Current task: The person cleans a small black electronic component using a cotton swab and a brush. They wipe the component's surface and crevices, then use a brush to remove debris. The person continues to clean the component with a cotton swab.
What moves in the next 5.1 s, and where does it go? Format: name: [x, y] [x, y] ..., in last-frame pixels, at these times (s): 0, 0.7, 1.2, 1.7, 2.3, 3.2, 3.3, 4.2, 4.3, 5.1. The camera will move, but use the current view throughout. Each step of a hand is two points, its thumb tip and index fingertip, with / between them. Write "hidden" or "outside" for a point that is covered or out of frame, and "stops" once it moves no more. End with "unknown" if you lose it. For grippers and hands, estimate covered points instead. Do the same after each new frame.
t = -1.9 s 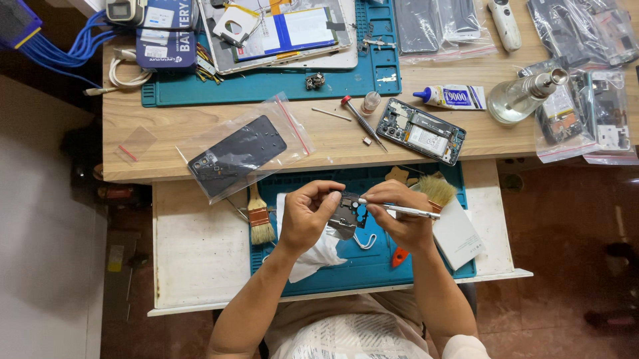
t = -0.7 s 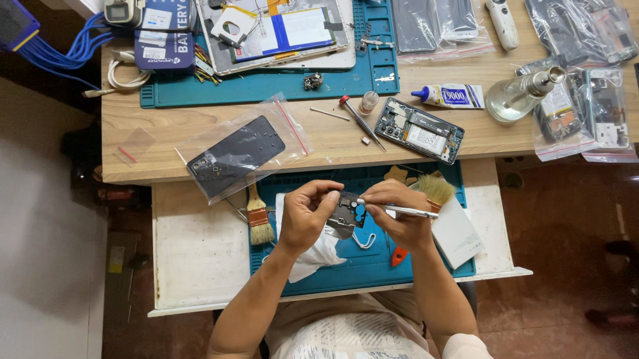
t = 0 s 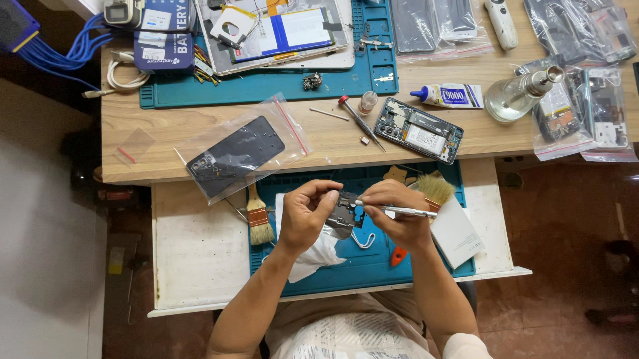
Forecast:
right hand: [363, 205]/[362, 202] [364, 203]/[364, 200] [364, 205]/[363, 202] [365, 204]/[363, 201] [364, 203]/[364, 199] [362, 203]/[362, 200] [363, 204]/[362, 199] [364, 204]/[363, 200] [364, 205]/[363, 200] [376, 200]/[375, 193]

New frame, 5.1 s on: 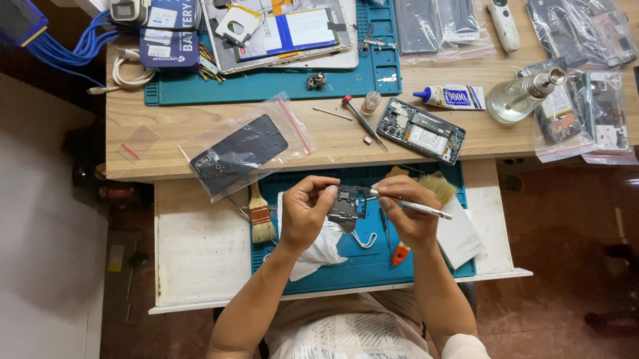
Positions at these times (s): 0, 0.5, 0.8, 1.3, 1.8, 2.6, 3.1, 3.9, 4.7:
small black electronic component: [345, 205] [347, 204] [348, 205] [345, 188] [348, 187] [344, 179] [346, 179] [348, 178] [352, 182]
silver pen-shaped precision knife: [407, 203] [393, 202] [391, 201] [399, 190] [390, 198] [387, 205] [383, 203] [382, 203] [410, 200]
left hand: [334, 188]/[342, 182] [333, 188]/[339, 180] [336, 189]/[342, 183] [328, 178]/[330, 169] [329, 179]/[331, 169] [336, 186]/[332, 165] [340, 188]/[335, 167] [341, 189]/[336, 168] [335, 186]/[339, 183]
right hand: [378, 198]/[377, 192] [367, 198]/[368, 194] [366, 198]/[366, 193] [374, 184]/[377, 167] [365, 192]/[372, 174] [360, 189]/[361, 183] [357, 189]/[361, 183] [355, 190]/[360, 183] [382, 188]/[380, 181]

